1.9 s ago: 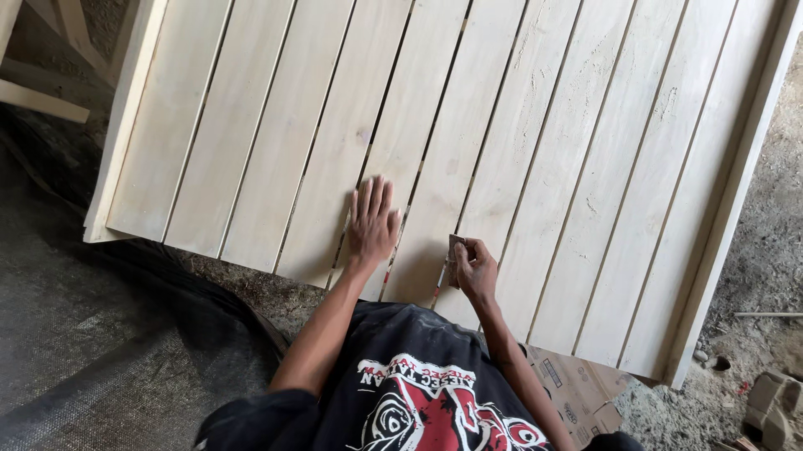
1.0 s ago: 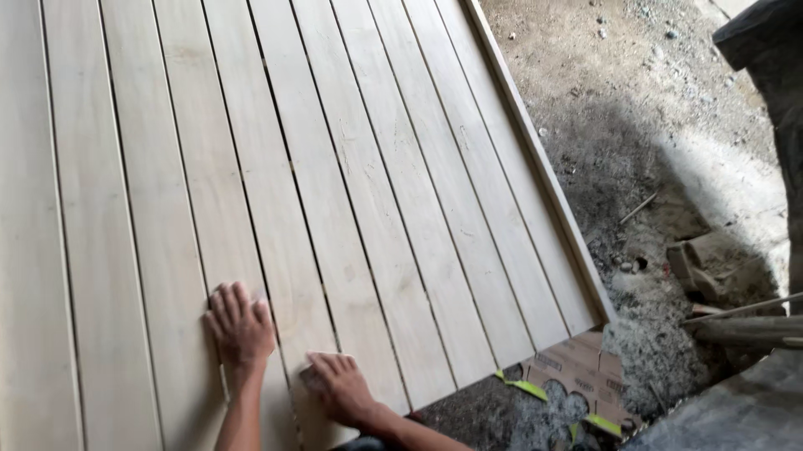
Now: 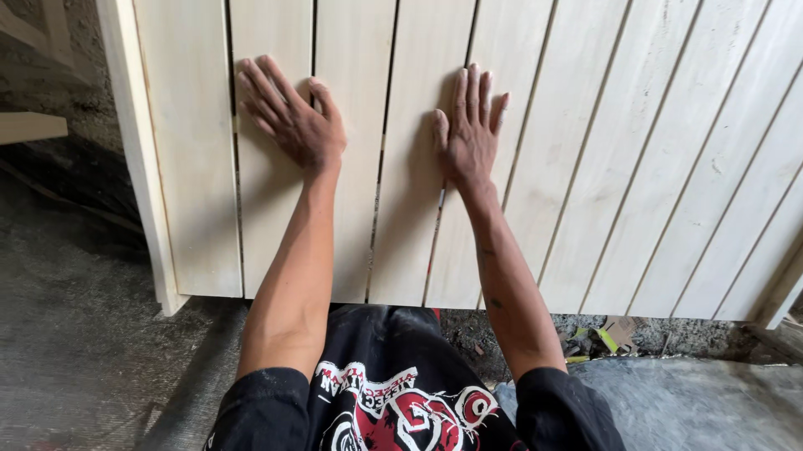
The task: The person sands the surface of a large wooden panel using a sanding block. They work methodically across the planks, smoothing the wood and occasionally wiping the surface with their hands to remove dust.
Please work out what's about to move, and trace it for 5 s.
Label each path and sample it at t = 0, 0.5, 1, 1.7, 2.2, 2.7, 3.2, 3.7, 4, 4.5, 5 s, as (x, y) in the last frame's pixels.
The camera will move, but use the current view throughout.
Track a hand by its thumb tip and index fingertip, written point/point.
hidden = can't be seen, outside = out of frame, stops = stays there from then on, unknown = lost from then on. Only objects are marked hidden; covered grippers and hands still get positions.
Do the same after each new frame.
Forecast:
right hand: (439, 112)/(467, 74) (415, 122)/(455, 91) (415, 170)/(452, 143) (432, 106)/(474, 77) (432, 67)/(478, 38) (414, 194)/(455, 172) outside (392, 223)/(427, 197) (389, 179)/(425, 150) (389, 150)/(425, 119) (433, 115)/(480, 97)

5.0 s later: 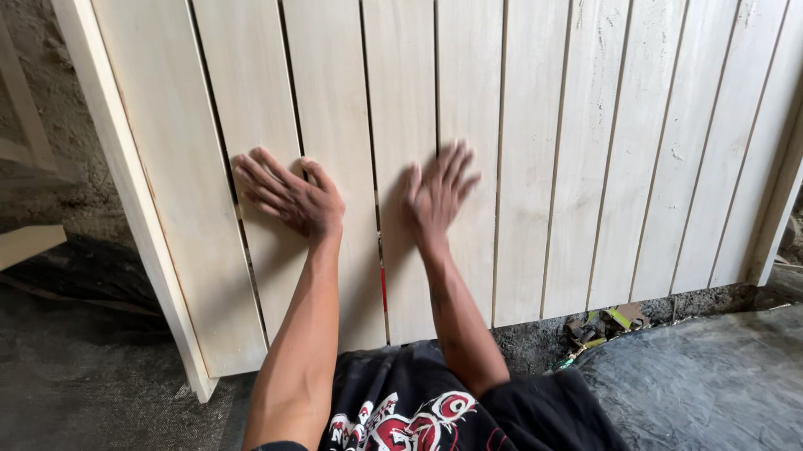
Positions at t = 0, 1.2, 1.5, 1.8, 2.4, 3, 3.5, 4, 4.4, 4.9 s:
left hand: (304, 160)/(252, 149) (305, 159)/(254, 145) (304, 166)/(253, 152) (303, 162)/(253, 150) (306, 159)/(256, 145) (300, 162)/(254, 149) (307, 153)/(256, 139) (297, 161)/(250, 145) (358, 112)/(310, 94) (362, 110)/(308, 91)
right hand: (417, 167)/(456, 145) (483, 42)/(525, 18) (477, 102)/(515, 70) (478, 267)/(512, 243) (484, 3)/outside (473, 301)/(501, 277) (478, 97)/(519, 65) (500, 200)/(539, 181) (513, 251)/(549, 237) outside

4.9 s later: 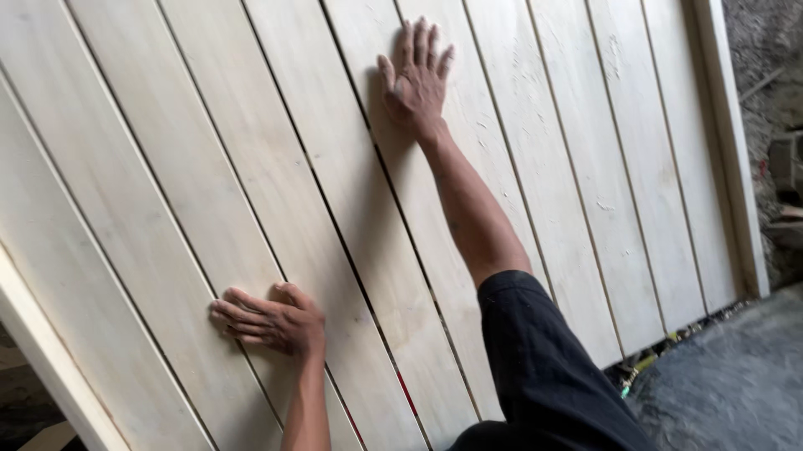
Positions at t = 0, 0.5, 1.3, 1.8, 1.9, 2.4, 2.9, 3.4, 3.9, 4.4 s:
small folded piece of sandpaper: hidden hidden hidden hidden hidden (513, 283) (473, 376) outside (426, 450) outside
left hand: (280, 284)/(223, 292) (282, 284)/(227, 293) (277, 282)/(228, 286) (303, 294)/(247, 292) (341, 319)/(296, 299) (463, 402)/(454, 370) (264, 447)/(220, 436) outside/(236, 449) (275, 450)/(232, 444) outside/(344, 435)
right hand: (385, 59)/(413, 22) (496, 368)/(528, 344) (378, 126)/(403, 87) (482, 397)/(503, 369) (481, 389)/(506, 365) (503, 294)/(530, 273) (476, 389)/(479, 385) outside/(433, 448) stops

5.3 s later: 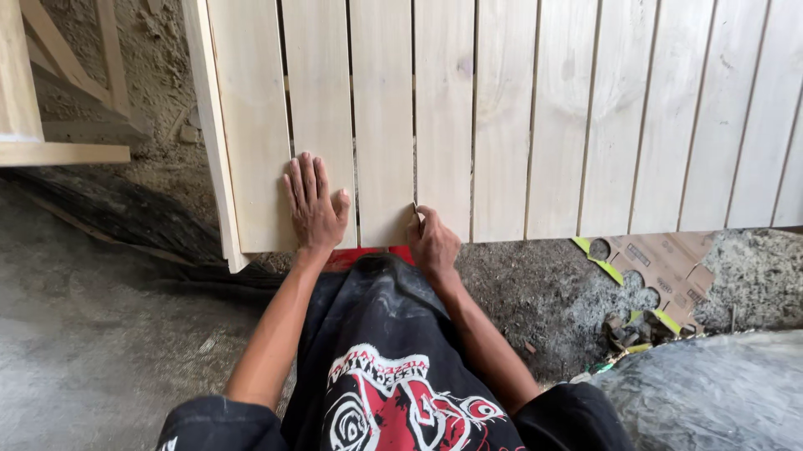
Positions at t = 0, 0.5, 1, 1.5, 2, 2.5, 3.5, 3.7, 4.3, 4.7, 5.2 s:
small folded piece of sandpaper: (418, 215) (414, 172) (414, 60) outside outside outside outside outside (414, 173) (419, 204) (423, 192)
left hand: (342, 189)/(315, 156) (344, 133)/(310, 101) (341, 35)/outside outside outside outside outside outside (351, 77)/(329, 39) (327, 220)/(295, 194) (302, 195)/(261, 178)
right hand: (414, 217)/(420, 210) (412, 169)/(416, 168) (412, 54)/(416, 55) outside outside outside outside outside (411, 169)/(415, 168) (418, 201)/(424, 198) (418, 180)/(420, 176)

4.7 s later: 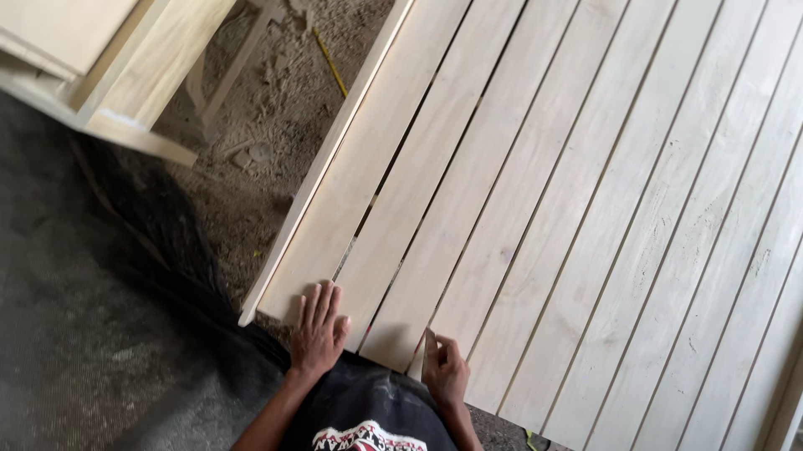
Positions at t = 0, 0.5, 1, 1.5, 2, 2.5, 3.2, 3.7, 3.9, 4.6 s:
small folded piece of sandpaper: (429, 346) (435, 336) (344, 284) (331, 272) (358, 209) (376, 191) (409, 130) (394, 144) (405, 122) (404, 130)
left hand: (347, 320)/(334, 287) (338, 289)/(315, 261) (308, 310)/(311, 265) (270, 311)/(283, 301) (323, 186)/(345, 177) (412, 54)/(401, 2) (409, 40)/outside (408, 39)/outside (408, 40)/outside (390, 51)/(390, 8)
right hand: (430, 343)/(434, 343) (436, 325)/(438, 321) (347, 278)/(353, 277) (333, 268)/(338, 268) (361, 209)/(361, 209) (378, 196)/(381, 194) (408, 134)/(411, 129) (396, 146)/(394, 144) (403, 122)/(402, 124) (402, 130)/(403, 133)

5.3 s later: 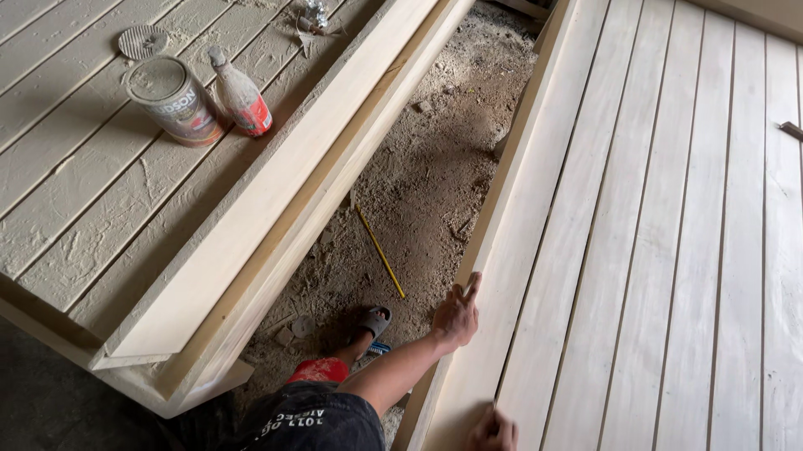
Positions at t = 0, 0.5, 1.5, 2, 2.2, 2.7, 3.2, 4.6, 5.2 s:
small folded piece of sandpaper: (493, 411) (489, 422) (481, 444) (481, 443) (488, 438) outside (489, 436) (518, 370) (515, 447)
left hand: (473, 305)/(473, 272) (474, 307)/(475, 272) outside outside outside outside (481, 288)/(460, 269) (485, 246)/(458, 244) (484, 248)/(457, 245)
right hand: (495, 390)/(496, 393) (494, 395)/(495, 397) (479, 443)/(482, 447) (480, 441)/(480, 447) (485, 436)/(486, 440) outside (491, 436)/(492, 435) (520, 369)/(524, 367) outside/(527, 448)

